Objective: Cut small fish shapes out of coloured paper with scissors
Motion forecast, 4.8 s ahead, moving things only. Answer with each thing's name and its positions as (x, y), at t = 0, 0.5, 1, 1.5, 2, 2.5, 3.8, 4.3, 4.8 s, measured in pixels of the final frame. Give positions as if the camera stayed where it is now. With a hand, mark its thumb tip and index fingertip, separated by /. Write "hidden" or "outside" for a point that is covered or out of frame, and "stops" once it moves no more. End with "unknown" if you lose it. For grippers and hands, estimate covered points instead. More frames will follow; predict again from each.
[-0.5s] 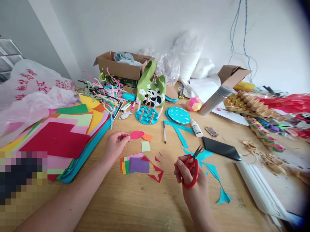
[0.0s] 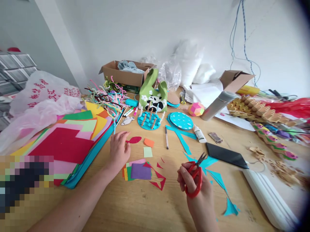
red-handled scissors: (196, 174) (192, 174) (161, 181) (159, 179) (192, 202) (185, 228) (156, 174) (150, 179) (150, 179)
red paper scraps: (158, 179) (158, 179) (163, 163) (172, 178) (182, 196) (207, 195) stops
left hand: (127, 142)/(131, 133) (137, 148)/(138, 143) (144, 159)/(149, 158) (144, 159)/(148, 158) (145, 158)/(149, 156) (142, 156)/(147, 155) (137, 147)/(140, 142) (126, 139)/(128, 133) (135, 147)/(138, 143)
right hand: (181, 168)/(182, 168) (177, 167)/(181, 165) (155, 184)/(155, 168) (165, 182)/(161, 184) (196, 202)/(193, 210) outside/(180, 219) (154, 174)/(151, 168) (153, 181)/(148, 177) (153, 182)/(148, 178)

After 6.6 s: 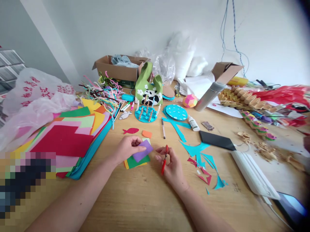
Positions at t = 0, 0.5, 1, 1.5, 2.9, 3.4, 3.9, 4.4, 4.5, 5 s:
red-handled scissors: (165, 160) (171, 159) (173, 158) (163, 165) stops
purple paper rectangle: (143, 151) (157, 148) (148, 135) (149, 139) (150, 141) stops
left hand: (148, 149)/(144, 148) (162, 146)/(159, 144) (154, 140)/(150, 141) (156, 144)/(153, 145) (158, 149)/(155, 155) (159, 149)/(155, 155) (159, 149)/(156, 154) (158, 149)/(156, 154) (159, 149)/(156, 154) (160, 150)/(155, 156)
right hand: (156, 156)/(160, 155) (163, 150)/(166, 152) (167, 147)/(166, 156) (154, 158)/(158, 169) (154, 158)/(153, 168) stops

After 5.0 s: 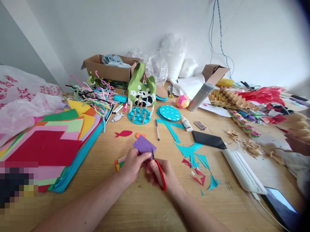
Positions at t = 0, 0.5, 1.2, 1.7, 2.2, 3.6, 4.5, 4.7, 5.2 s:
red-handled scissors: (158, 170) (158, 170) (159, 170) (158, 170) (158, 170) (159, 170) (158, 170) (158, 169) (153, 157)
purple paper rectangle: (145, 145) (145, 145) (145, 145) (145, 145) (146, 146) (146, 147) (145, 149) (145, 148) (140, 137)
left hand: (154, 154)/(149, 160) (153, 153)/(150, 159) (154, 153)/(150, 160) (151, 151)/(148, 158) (152, 151)/(149, 158) (151, 153)/(147, 159) (150, 151)/(146, 156) (150, 151)/(146, 156) (146, 139)/(141, 145)
right hand: (148, 160)/(148, 173) (148, 162)/(149, 174) (148, 161)/(149, 174) (148, 161)/(148, 174) (149, 161)/(149, 174) (147, 161)/(151, 175) (148, 161)/(151, 176) (148, 160)/(151, 175) (142, 147)/(147, 162)

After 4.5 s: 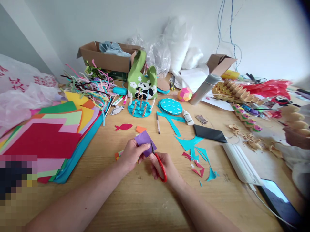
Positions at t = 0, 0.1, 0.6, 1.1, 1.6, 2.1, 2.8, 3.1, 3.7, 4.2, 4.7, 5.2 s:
red-handled scissors: (159, 162) (158, 162) (153, 150) (151, 138) stops
purple paper rectangle: (145, 142) (145, 141) (140, 130) (140, 122) (139, 121) (139, 122) stops
left hand: (151, 144)/(146, 149) (151, 144)/(146, 149) (146, 132)/(141, 138) (145, 123)/(142, 126) (144, 122)/(141, 126) unknown
right hand: (149, 154)/(152, 168) (148, 153)/(151, 168) (143, 140)/(148, 155) (142, 128)/(145, 143) (142, 127)/(144, 142) (140, 125)/(140, 139) (141, 128)/(141, 141) stops

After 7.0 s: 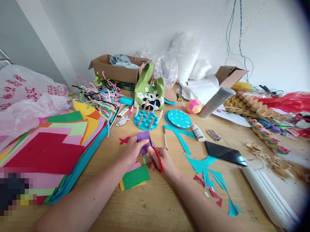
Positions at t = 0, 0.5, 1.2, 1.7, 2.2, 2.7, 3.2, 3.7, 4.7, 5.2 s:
left hand: (149, 140)/(148, 143) (150, 141)/(147, 144) (150, 140)/(148, 143) (149, 141)/(147, 144) (149, 139)/(146, 144) (149, 140)/(146, 144) (149, 140)/(147, 143) (148, 140)/(147, 143) (146, 133)/(148, 140) (150, 136)/(149, 142)

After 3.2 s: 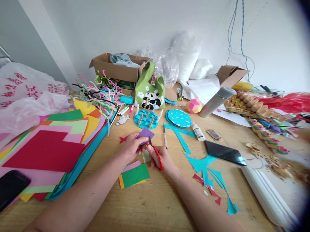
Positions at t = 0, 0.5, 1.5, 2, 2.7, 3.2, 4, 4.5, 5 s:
left hand: (149, 138)/(147, 141) (148, 138)/(147, 142) (146, 131)/(148, 139) (150, 135)/(149, 141) (150, 137)/(147, 141) stops

